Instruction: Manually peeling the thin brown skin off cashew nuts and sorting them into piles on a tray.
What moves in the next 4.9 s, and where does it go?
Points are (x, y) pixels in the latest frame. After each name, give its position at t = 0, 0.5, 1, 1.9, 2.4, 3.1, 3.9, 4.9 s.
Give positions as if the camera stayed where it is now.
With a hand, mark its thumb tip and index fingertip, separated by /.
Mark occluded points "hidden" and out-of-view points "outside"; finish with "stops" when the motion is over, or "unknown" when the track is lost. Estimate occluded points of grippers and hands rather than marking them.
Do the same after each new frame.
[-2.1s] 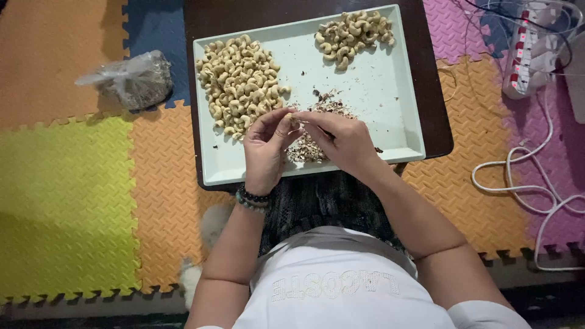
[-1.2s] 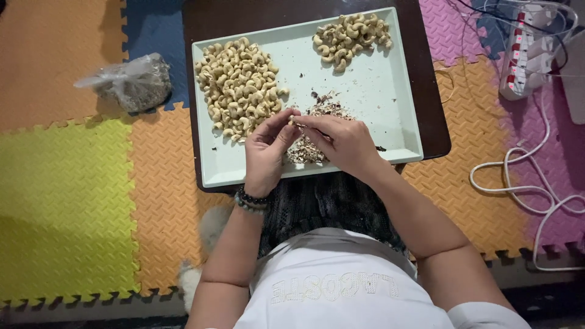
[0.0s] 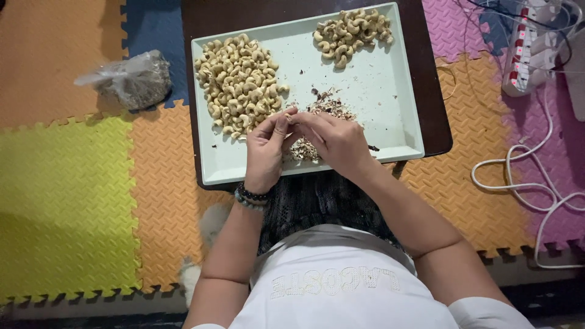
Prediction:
left hand: (286, 116)/(294, 108) (287, 118)/(289, 105) (292, 124)/(292, 113) (295, 125)/(290, 115) (301, 127)/(290, 113) (299, 128)/(291, 115) (296, 129)/(295, 116) (295, 123)/(292, 112)

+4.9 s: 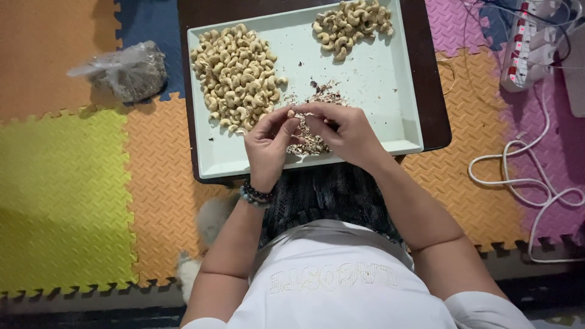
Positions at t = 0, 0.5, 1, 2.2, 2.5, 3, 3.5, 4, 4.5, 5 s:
small black-handled knife: (333, 125) (333, 126) (339, 128) (337, 125) (362, 111) (371, 28) (329, 84) (326, 110) (326, 112) (331, 110)
cashew nut: (291, 113) (294, 112) (295, 116) (300, 115) (269, 101) hidden hidden hidden hidden hidden
cashew nut: hidden hidden hidden hidden hidden hidden (300, 87) (301, 111) (297, 117) (296, 111)
left hand: (293, 118)/(290, 106) (298, 117)/(292, 107) (299, 121)/(294, 109) (302, 120)/(298, 113) (277, 106)/(271, 96) (245, 93)/(243, 81) (307, 112)/(294, 79) (296, 121)/(295, 101) (300, 125)/(293, 109) (293, 116)/(289, 105)
right hand: (309, 121)/(298, 112) (308, 119)/(301, 109) (308, 120)/(301, 113) (313, 119)/(306, 112) (336, 105)/(325, 91) (354, 13)/outside (303, 95)/(303, 41) (305, 117)/(301, 82) (301, 125)/(310, 67) (307, 112)/(314, 68)

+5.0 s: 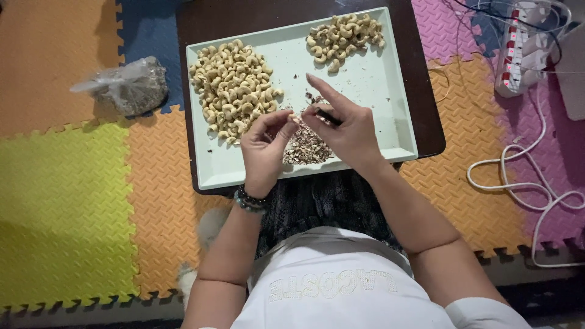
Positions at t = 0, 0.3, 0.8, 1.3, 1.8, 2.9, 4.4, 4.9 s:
small black-handled knife: (329, 117) (331, 134) (328, 138) (329, 139) (327, 139) (331, 141) (332, 136) (332, 136)
left hand: (292, 124)/(288, 112) (286, 120)/(283, 108) (289, 125)/(284, 111) (296, 129)/(290, 115) (298, 130)/(291, 115) (299, 131)/(291, 118) (302, 133)/(292, 121) (298, 130)/(289, 120)
right hand: (305, 119)/(311, 76) (313, 125)/(297, 102) (304, 130)/(295, 108) (300, 132)/(292, 112) (302, 130)/(295, 116) (301, 133)/(294, 123) (302, 122)/(296, 112) (301, 124)/(295, 115)

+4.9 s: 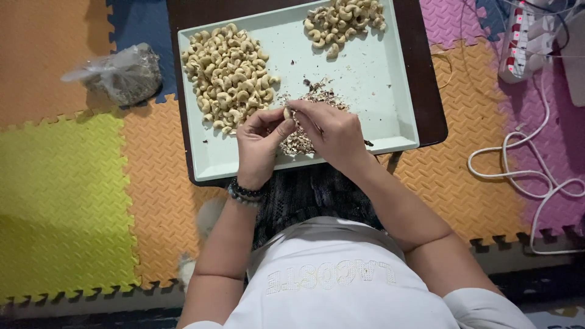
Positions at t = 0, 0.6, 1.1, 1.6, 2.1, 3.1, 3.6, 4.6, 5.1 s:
cashew nut: (288, 113) (282, 106) stops
left hand: (295, 120)/(285, 110) (284, 114)/(279, 100) (286, 116)/(280, 105) (289, 116)/(281, 105) (281, 111)/(277, 98) (282, 113)/(282, 104) (280, 114)/(279, 104) (279, 113)/(276, 96) (279, 111)/(281, 94)

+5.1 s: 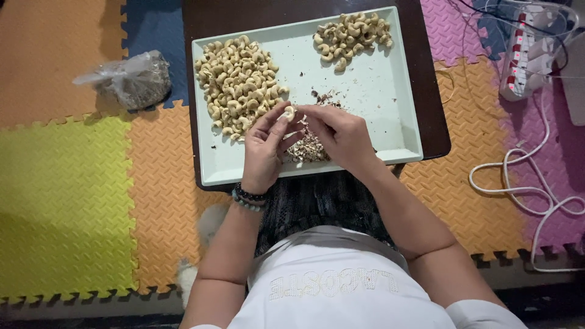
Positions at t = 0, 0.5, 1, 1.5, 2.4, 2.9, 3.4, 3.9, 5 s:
small black-handled knife: (331, 131) (383, 64) (366, 63) (328, 117) (334, 143) (334, 143) (333, 142) (333, 139) (339, 136)
cashew nut: hidden hidden hidden (289, 115) (295, 125) stops
left hand: (284, 119)/(286, 103) (249, 106)/(248, 93) (279, 112)/(279, 100) (283, 122)/(284, 105) (298, 133)/(292, 118) (298, 134)/(291, 119) (292, 129)/(292, 117) (293, 129)/(293, 116) (297, 133)/(293, 118)
right hand: (309, 117)/(298, 109) (371, 68)/(362, 31) (340, 58)/(323, 33) (314, 120)/(304, 95) (309, 133)/(297, 123) (309, 132)/(297, 120) (307, 132)/(296, 118) (312, 125)/(299, 111) (311, 125)/(300, 114)

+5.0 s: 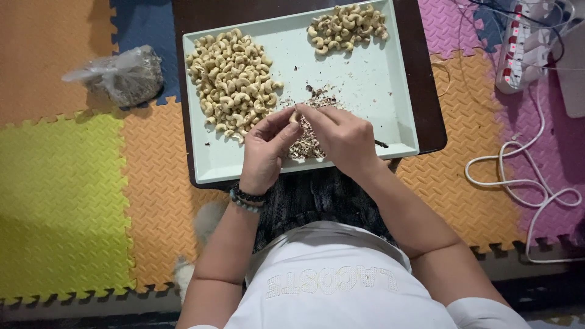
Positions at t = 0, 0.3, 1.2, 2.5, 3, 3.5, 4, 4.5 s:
small black-handled knife: (337, 129) (332, 131) (332, 132) (334, 135) (332, 131) (412, 23) (370, 54) (327, 108)
cashew nut: hidden hidden hidden hidden hidden hidden (345, 57) (300, 117)
left hand: (295, 126)/(291, 111) (289, 122)/(290, 108) (290, 123)/(292, 111) (287, 115)/(292, 111) (288, 115)/(291, 105) (246, 109)/(248, 93) (286, 114)/(284, 97) (301, 123)/(300, 112)
right hand: (309, 118)/(297, 106) (306, 129)/(297, 109) (309, 118)/(298, 111) (310, 128)/(301, 111) (309, 125)/(298, 108) (396, 29)/outside (349, 65)/(343, 16) (302, 116)/(304, 72)

